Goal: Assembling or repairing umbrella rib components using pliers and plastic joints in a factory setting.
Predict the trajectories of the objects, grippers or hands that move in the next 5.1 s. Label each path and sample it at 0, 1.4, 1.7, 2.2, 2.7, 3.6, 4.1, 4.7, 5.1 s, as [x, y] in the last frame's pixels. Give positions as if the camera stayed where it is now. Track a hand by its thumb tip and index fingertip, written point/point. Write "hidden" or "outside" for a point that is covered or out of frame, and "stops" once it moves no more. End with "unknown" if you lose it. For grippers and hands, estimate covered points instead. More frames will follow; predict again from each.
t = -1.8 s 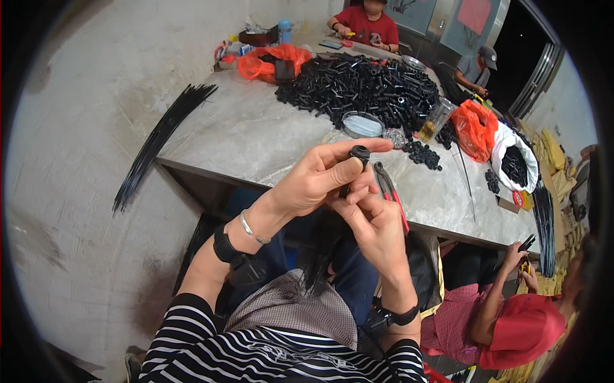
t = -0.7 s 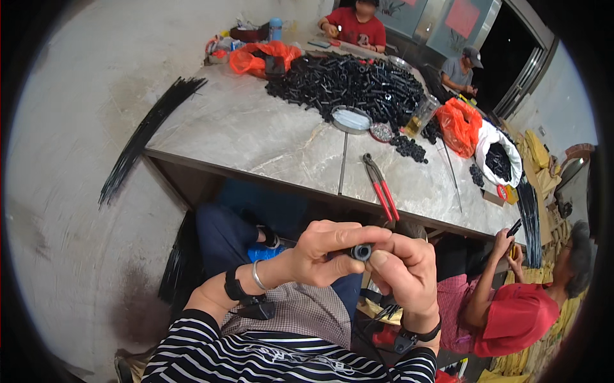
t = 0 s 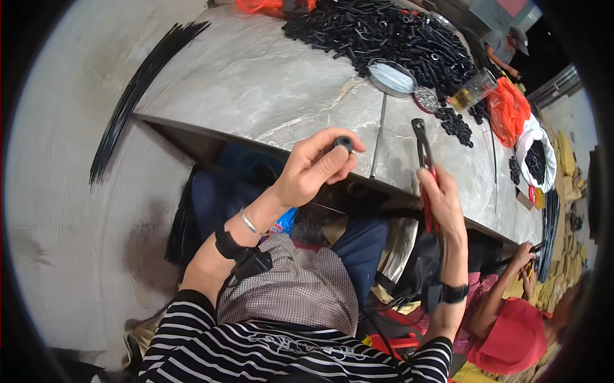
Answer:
black umbrella rib assembly with round plastic hub: [342, 146] [351, 194] [347, 191] [340, 192] [339, 197] [342, 203] [345, 209] [350, 202] [351, 202]
red-handled pliers: [426, 168] [370, 245] [377, 229] [365, 242] [362, 248] [373, 259] [372, 255] [373, 244] [375, 243]
left hand: [349, 151]/[363, 150] [351, 176]/[367, 193] [345, 174]/[363, 193] [337, 175]/[357, 190] [339, 177]/[355, 197] [353, 177]/[366, 207] [357, 184]/[370, 214] [357, 173]/[368, 211] [354, 175]/[367, 208]
right hand: [421, 175]/[422, 176] [358, 283]/[370, 265] [378, 268]/[385, 238] [362, 282]/[369, 255] [363, 288]/[368, 265] [388, 300]/[357, 279] [380, 298]/[362, 273] [374, 274]/[378, 246] [381, 266]/[385, 252]

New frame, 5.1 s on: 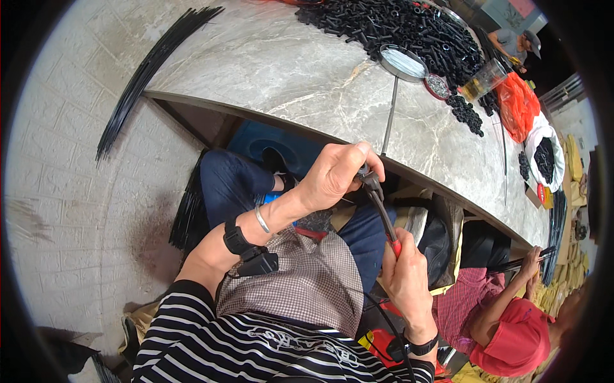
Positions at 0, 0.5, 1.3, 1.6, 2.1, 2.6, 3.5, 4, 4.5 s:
black umbrella rib assembly with round plastic hub: [361, 172] [348, 148] [358, 152] [358, 156] [354, 162] [354, 163] [359, 195] [339, 173] [352, 168]
red-handled pliers: [385, 220] [398, 199] [438, 152] stops
left hand: [365, 143]/[377, 181] [351, 140]/[372, 142] [351, 153]/[370, 160] [353, 158]/[370, 165] [353, 164]/[367, 169] [354, 166]/[365, 170] [358, 205]/[377, 195] [336, 179]/[359, 170] [348, 176]/[369, 159]
right hand: [390, 246]/[394, 231] [402, 230]/[404, 210] [463, 125]/[462, 121] [443, 94]/[441, 90] [441, 92]/[441, 91] [452, 84]/[449, 86] [448, 177]/[437, 168] [419, 167]/[410, 156] [369, 177]/[367, 171]

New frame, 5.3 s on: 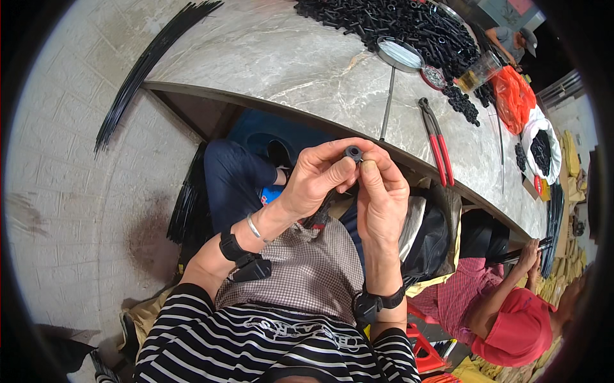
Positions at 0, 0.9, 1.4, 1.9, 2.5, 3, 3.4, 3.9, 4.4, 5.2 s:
black umbrella rib assembly with round plastic hub: [353, 154] [355, 157] [347, 143] [336, 138] [336, 154] [341, 166] [343, 170] [335, 162] [341, 166] [320, 162]
red-handled pliers: [436, 140] [436, 140] [431, 134] [399, 182] [370, 208] [373, 217] [375, 221] [371, 215] [371, 216] [456, 159]
small metal clip: [360, 161] [361, 162] [354, 148] hidden hidden hidden hidden hidden hidden hidden
left hand: [350, 165]/[369, 146] [352, 167]/[373, 148] [341, 142]/[364, 148] [332, 114]/[352, 143] [334, 122]/[359, 162] [344, 138]/[362, 174] [345, 144]/[362, 176] [334, 137]/[356, 164] [342, 137]/[360, 171] [317, 133]/[340, 161]
right hand: [368, 164]/[363, 154] [370, 163]/[372, 155] [424, 146]/[442, 135] [411, 208]/[398, 189] [391, 229]/[368, 220] [393, 238]/[372, 232] [389, 243]/[369, 237] [389, 235]/[368, 228] [381, 235]/[375, 247] [409, 100]/[419, 83]

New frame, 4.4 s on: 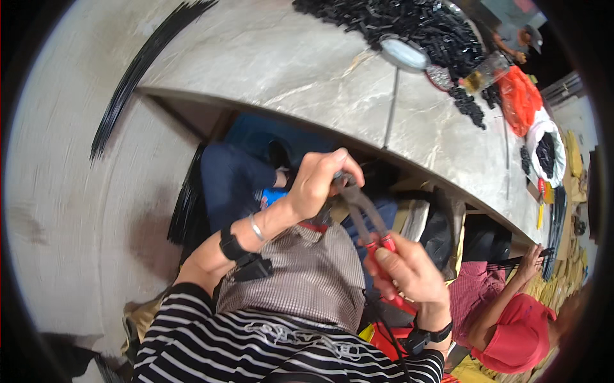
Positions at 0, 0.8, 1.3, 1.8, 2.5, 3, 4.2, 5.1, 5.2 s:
black umbrella rib assembly with round plastic hub: [339, 179] [316, 174] [304, 158] [360, 213] [221, 181] [181, 198] hidden hidden hidden
red-handled pliers: [369, 233] [458, 167] stops
left hand: [340, 149]/[358, 184] [313, 144]/[339, 172] [294, 129]/[321, 154] [372, 179]/[384, 182] [227, 188]/[223, 172] [185, 218]/[178, 216] [145, 93]/[143, 80] [169, 112]/[164, 96] [174, 113]/[167, 99]
right hand: [379, 250]/[374, 262] [410, 102]/[421, 84] [393, 145]/[408, 113] [345, 223]/[361, 184] [316, 235]/[311, 201] [310, 235]/[309, 222] [322, 229]/[318, 217] [327, 174]/[321, 163] [314, 173]/[307, 162]

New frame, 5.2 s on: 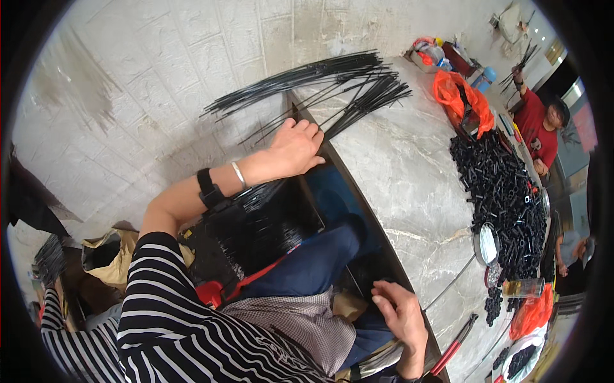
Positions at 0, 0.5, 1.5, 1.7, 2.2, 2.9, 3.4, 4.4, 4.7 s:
bunch of thin black umbrella ribs: [331, 128] [337, 148] [363, 181] [363, 182] [368, 186] [367, 188] [366, 183] [334, 168] [344, 166]
left hand: [313, 153]/[316, 135] [324, 146]/[316, 127] [323, 142]/[322, 148] [323, 143]/[321, 147] [322, 143]/[320, 147] [322, 144]/[321, 147] [323, 146]/[321, 149] [335, 154]/[328, 158] [325, 145]/[316, 150]
right hand: [378, 297]/[378, 285] [333, 165]/[325, 173] [356, 189]/[346, 189] [352, 191]/[345, 193] [364, 198]/[352, 196] [363, 200]/[352, 198] [358, 197]/[349, 197] [324, 167]/[323, 170] [328, 170]/[324, 173]

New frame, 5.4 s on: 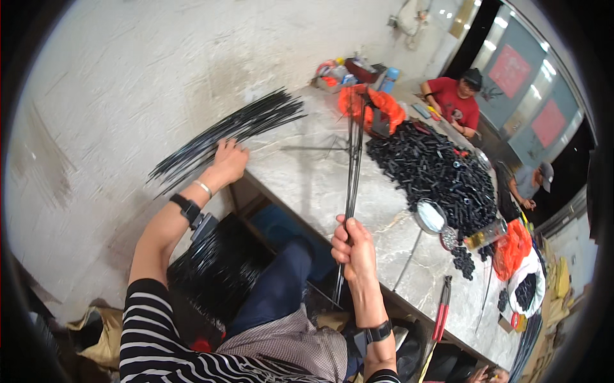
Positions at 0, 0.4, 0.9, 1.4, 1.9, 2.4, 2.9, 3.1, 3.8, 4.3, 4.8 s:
bunch of thin black umbrella ribs: [351, 196] [376, 195] [366, 257] [332, 257] [345, 292] [363, 278] [392, 298] [401, 299] [415, 304] [407, 308] [424, 324]
left hand: [242, 161]/[249, 150] [371, 215]/[366, 224] [367, 268]/[359, 269] [342, 261]/[337, 259] [359, 266]/[342, 274] [370, 259]/[357, 265] [399, 283]/[380, 294] [409, 287]/[390, 297] [426, 298]/[405, 302] [412, 296]/[399, 292] [429, 309]/[426, 305]
right hand: [351, 219]/[339, 218] [367, 261]/[351, 256] [352, 311]/[342, 302] [333, 317]/[320, 315] [345, 317]/[329, 317] [348, 313]/[332, 313] [369, 328]/[352, 329] [376, 328]/[360, 329] [388, 329]/[371, 331] [381, 340]/[365, 339] [401, 352]/[388, 348]

